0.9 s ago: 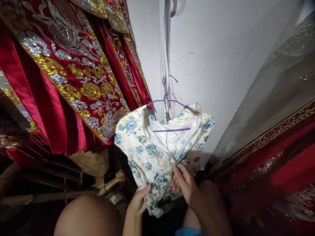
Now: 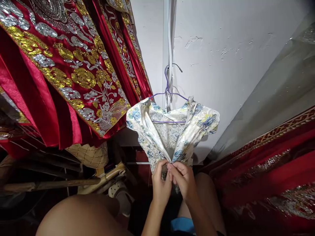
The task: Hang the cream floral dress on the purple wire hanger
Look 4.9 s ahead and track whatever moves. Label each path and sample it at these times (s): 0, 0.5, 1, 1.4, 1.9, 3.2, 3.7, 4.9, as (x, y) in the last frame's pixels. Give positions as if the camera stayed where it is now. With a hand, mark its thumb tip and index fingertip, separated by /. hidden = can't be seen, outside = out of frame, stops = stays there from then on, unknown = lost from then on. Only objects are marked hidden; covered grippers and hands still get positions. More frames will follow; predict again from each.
cream floral dress: (170, 138) (171, 136) (168, 140) (173, 139) (166, 138) (167, 144) (182, 165) (160, 145)
left hand: (169, 168)/(170, 163) (175, 168)/(175, 171) (174, 168)/(175, 172) (174, 134)/(171, 123) (162, 110)/(161, 100) (133, 137)/(134, 137) (174, 156)/(176, 164) (135, 126)/(137, 126)
right hand: (168, 164)/(169, 176) (172, 129)/(172, 141) (169, 104)/(167, 114) (172, 110)/(168, 121) (173, 104)/(170, 116) (172, 158)/(174, 170) (194, 158)/(182, 163) (185, 118)/(186, 123)

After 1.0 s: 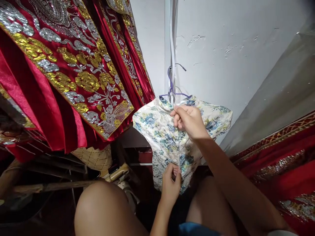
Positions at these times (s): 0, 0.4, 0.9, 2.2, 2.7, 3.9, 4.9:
cream floral dress: (173, 141) (179, 141) (172, 140) (172, 145) (188, 167) (165, 146) (176, 149)
purple wire hanger: (172, 95) (172, 95) (172, 95) (172, 95) (172, 95) (174, 104) (174, 100)
left hand: (180, 169)/(180, 173) (179, 135)/(176, 124) (166, 111)/(165, 101) (137, 138)/(138, 139) (180, 158)/(182, 166) (138, 127)/(140, 128) (142, 108)/(148, 109)
right hand: (173, 105)/(172, 115) (177, 111)/(173, 122) (178, 105)/(175, 117) (177, 159)/(180, 172) (200, 159)/(188, 165) (189, 118)/(190, 123) (209, 118)/(210, 103)

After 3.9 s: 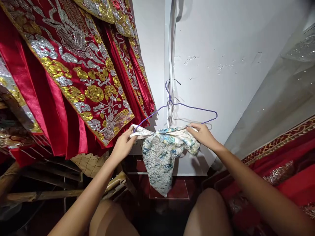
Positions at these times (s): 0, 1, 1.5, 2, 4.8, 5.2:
cream floral dress: (162, 154) (173, 157) (181, 152) (175, 140) (173, 157) (172, 155)
purple wire hanger: (172, 114) (171, 110) (168, 104) (161, 94) (174, 114) (175, 113)
left hand: (138, 134)/(140, 135) (142, 116)/(148, 118) (152, 112)/(151, 110) (145, 104)/(146, 99) (129, 189)/(135, 181) (131, 199)/(137, 183)
right hand: (186, 127)/(187, 132) (205, 128)/(205, 114) unknown

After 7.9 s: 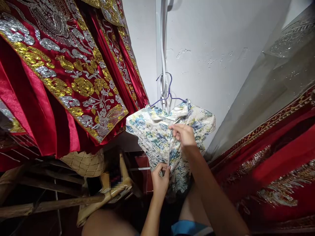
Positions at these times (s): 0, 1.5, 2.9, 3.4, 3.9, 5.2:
cream floral dress: (167, 141) (163, 134) (168, 170) (157, 169) (179, 173) (156, 145)
purple wire hanger: (169, 100) (169, 100) (169, 100) (169, 100) (169, 100) (171, 110)
right hand: (170, 125)/(170, 129) (170, 141)/(172, 146) (174, 166)/(177, 175) unknown

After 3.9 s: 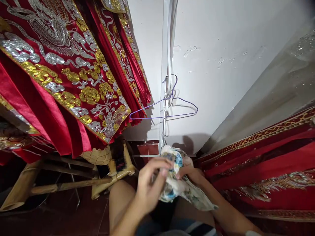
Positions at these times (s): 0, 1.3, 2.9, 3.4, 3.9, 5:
cream floral dress: (178, 180) (158, 145) (177, 146) (175, 143) (180, 144) hidden
purple wire hanger: (168, 108) (174, 111) (170, 105) (171, 105) (174, 104) hidden
left hand: (169, 172)/(176, 170) (136, 128)/(136, 129) (152, 101)/(143, 111) (146, 110)/(142, 119) (137, 121)/(136, 126) unknown

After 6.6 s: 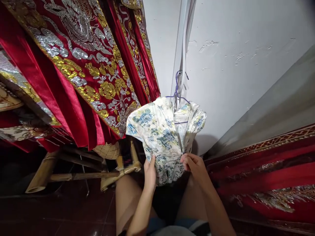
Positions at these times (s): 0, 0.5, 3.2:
cream floral dress: (165, 139) (176, 136) (189, 161)
left hand: (154, 155)/(154, 152) (175, 163)/(174, 155) (188, 142)/(189, 146)
right hand: (183, 158)/(182, 164) (177, 162)/(176, 168) unknown

